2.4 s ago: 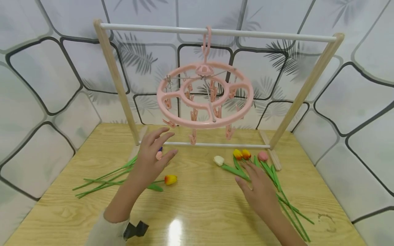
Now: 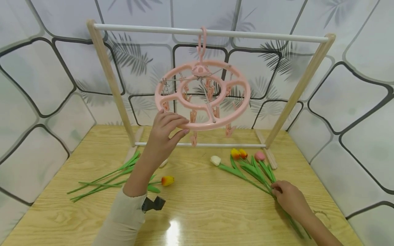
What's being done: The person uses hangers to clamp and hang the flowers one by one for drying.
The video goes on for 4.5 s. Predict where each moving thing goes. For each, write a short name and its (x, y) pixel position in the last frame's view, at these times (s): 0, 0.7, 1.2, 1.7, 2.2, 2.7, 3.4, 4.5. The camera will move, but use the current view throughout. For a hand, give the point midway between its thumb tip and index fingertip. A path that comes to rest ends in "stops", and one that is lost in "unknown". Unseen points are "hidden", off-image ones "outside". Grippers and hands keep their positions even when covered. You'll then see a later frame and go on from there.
yellow-orange tulip: (263, 182) (262, 177) (255, 175) (238, 174) (215, 170) (203, 172) (201, 173) (200, 160)
left hand: (189, 127) (189, 128) (189, 127) (188, 127) (201, 145) (214, 172) (213, 173) (211, 158)
right hand: (271, 190) (270, 187) (261, 181) (242, 177) (226, 175) (216, 174) (220, 165) (226, 165)

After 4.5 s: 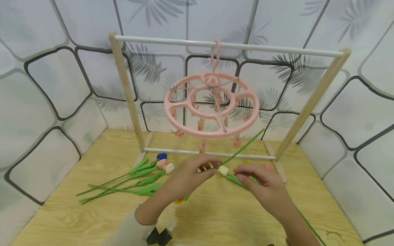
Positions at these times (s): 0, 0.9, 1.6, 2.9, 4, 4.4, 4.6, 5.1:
yellow-orange tulip: (212, 170) (223, 170) (234, 169) (230, 169) (218, 163) stops
left hand: (220, 167) (226, 166) (201, 151) (203, 145) (209, 149) stops
right hand: (235, 176) (222, 169) (237, 161) (232, 162) (220, 155) stops

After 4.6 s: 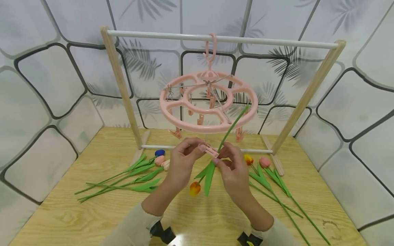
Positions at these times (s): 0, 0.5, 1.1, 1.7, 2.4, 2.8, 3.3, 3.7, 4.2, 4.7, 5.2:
yellow-orange tulip: (215, 159) (215, 158) (212, 154) (203, 150) stops
left hand: (205, 145) (206, 146) (205, 143) (197, 141) (185, 132) (191, 131) (194, 130) (195, 131) (195, 132) (193, 132) (190, 131)
right hand: (217, 152) (218, 151) (221, 150) (225, 148) (244, 160) (267, 168) (278, 172) (284, 179) (286, 190) (288, 192) (285, 188)

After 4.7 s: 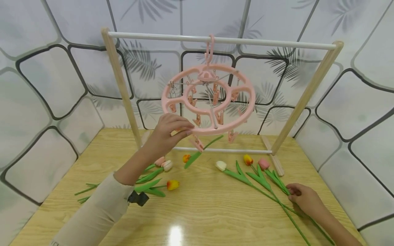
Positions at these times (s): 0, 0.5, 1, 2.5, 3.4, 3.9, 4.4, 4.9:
pink tulip: (286, 191) (284, 187) (262, 185) (223, 180) (220, 182) (220, 172) (225, 174) (224, 177)
left hand: (192, 132) (189, 131) (186, 132) (225, 183) (223, 181) (223, 173) (224, 171) (224, 167)
right hand: (287, 192) (284, 188) (264, 188) (227, 179) (223, 177) (240, 178) (227, 175) (223, 166)

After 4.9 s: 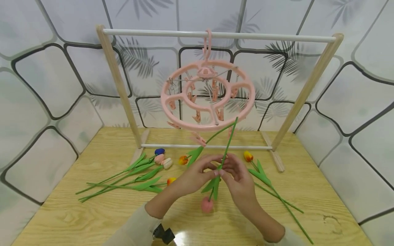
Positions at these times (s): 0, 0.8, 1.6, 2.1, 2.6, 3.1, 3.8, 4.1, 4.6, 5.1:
pink tulip: (219, 174) (220, 173) (236, 162) (237, 160) (237, 161) (235, 161) (235, 159) (235, 159) (232, 159) (230, 159)
left hand: (223, 164) (223, 163) (193, 145) (207, 128) (206, 129) (184, 124) (172, 118) (157, 119) (186, 153) (197, 137)
right hand: (222, 163) (222, 161) (240, 152) (242, 151) (241, 151) (239, 152) (238, 151) (238, 151) (235, 149) (233, 150)

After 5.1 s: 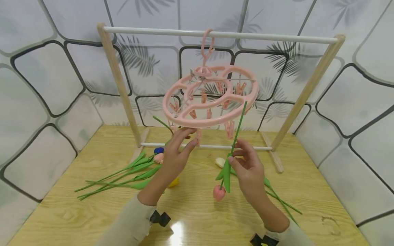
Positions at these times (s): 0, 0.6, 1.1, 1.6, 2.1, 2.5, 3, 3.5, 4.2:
pink tulip: (229, 159) (227, 159) (221, 158) (216, 155) (215, 155) (215, 156) (215, 155) (215, 154) (211, 146)
left hand: (197, 136) (201, 138) (202, 139) (201, 138) (204, 139) stops
right hand: (232, 150) (230, 151) (225, 148) (220, 145) (218, 146) (219, 146) (220, 145) (221, 145) (227, 143)

